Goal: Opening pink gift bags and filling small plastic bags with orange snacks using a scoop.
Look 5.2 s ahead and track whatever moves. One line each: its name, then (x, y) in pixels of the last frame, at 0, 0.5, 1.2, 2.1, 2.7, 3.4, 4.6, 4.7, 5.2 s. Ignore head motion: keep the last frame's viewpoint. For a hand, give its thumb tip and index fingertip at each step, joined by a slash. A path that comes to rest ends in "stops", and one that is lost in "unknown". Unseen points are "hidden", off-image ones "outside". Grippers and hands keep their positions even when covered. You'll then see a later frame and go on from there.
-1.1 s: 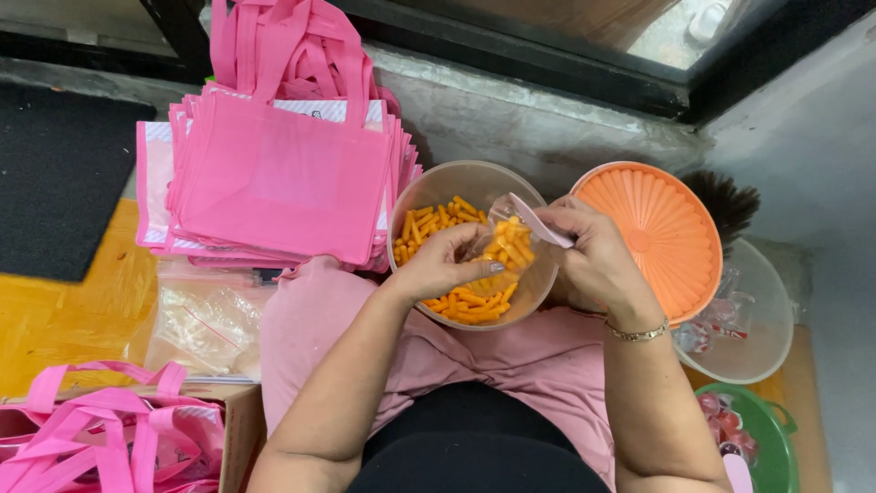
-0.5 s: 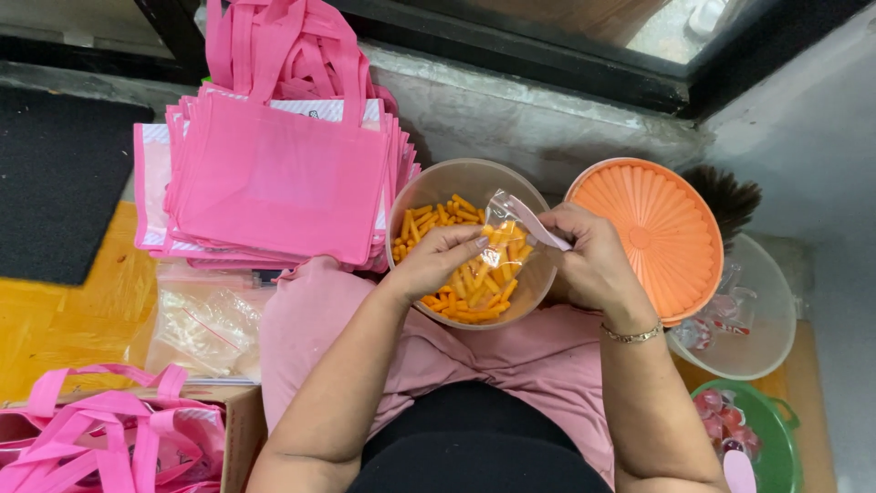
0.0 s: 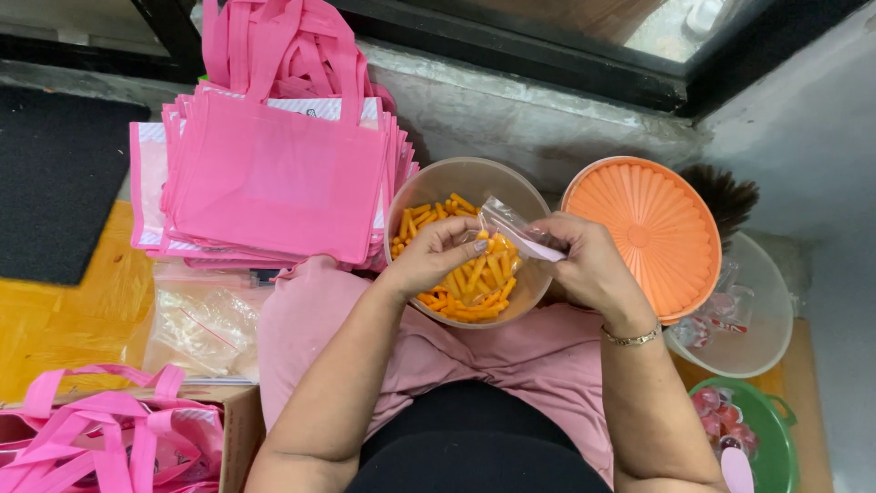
small clear zip bag of orange snacks: (493, 253) (489, 252) (498, 259) (493, 259) (492, 258) (489, 285) (487, 251) (482, 248) (424, 215)
pale pink plastic scoop: (539, 244) (539, 233) (534, 234) (548, 234) (542, 231) (523, 251) (542, 239) (538, 239) (519, 173)
left hand: (487, 248)/(499, 226) (483, 247)/(493, 227) (500, 261)/(514, 230) (493, 243)/(500, 233) (487, 257)/(492, 254) (488, 256)/(500, 261) (491, 286)/(501, 234) (494, 275)/(500, 232) (444, 251)/(439, 210)
right hand: (532, 261)/(514, 237) (540, 247)/(517, 230) (514, 237)/(509, 216) (533, 237)/(532, 226) (534, 240)/(522, 223) (509, 248)/(499, 233) (528, 248)/(526, 244) (521, 245)/(514, 239) (522, 174)/(515, 186)

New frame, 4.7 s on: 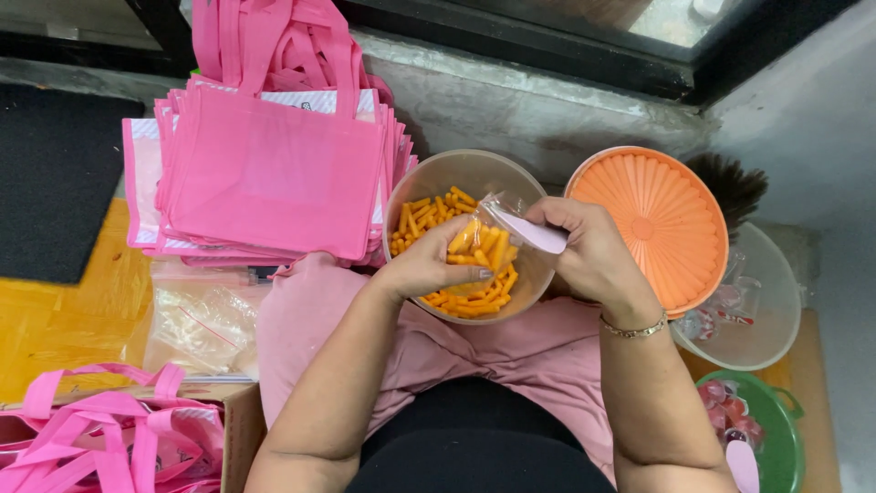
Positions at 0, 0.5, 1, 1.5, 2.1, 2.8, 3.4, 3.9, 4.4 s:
small clear zip bag of orange snacks: (480, 244) (422, 211) (414, 196) (409, 190) (397, 180) (434, 214) (455, 235) stops
pale pink plastic scoop: (538, 234) (518, 166) (489, 221) (451, 270) (475, 214) (536, 193) (502, 202) (481, 200) (470, 191)
left hand: (493, 271)/(500, 227) (442, 247)/(437, 204) (432, 215)/(414, 181) (430, 209)/(410, 177) (427, 230)/(409, 183) (453, 247)/(443, 216) (464, 264)/(469, 232) (474, 252)/(486, 204) (471, 256)/(483, 215)
right hand: (521, 241)/(514, 235) (521, 167)/(514, 179) (479, 219)/(477, 219) (463, 265)/(451, 258) (495, 220)/(482, 211) (565, 203)/(545, 182) (530, 205)/(514, 188) (513, 203)/(493, 177) (502, 207)/(489, 177)

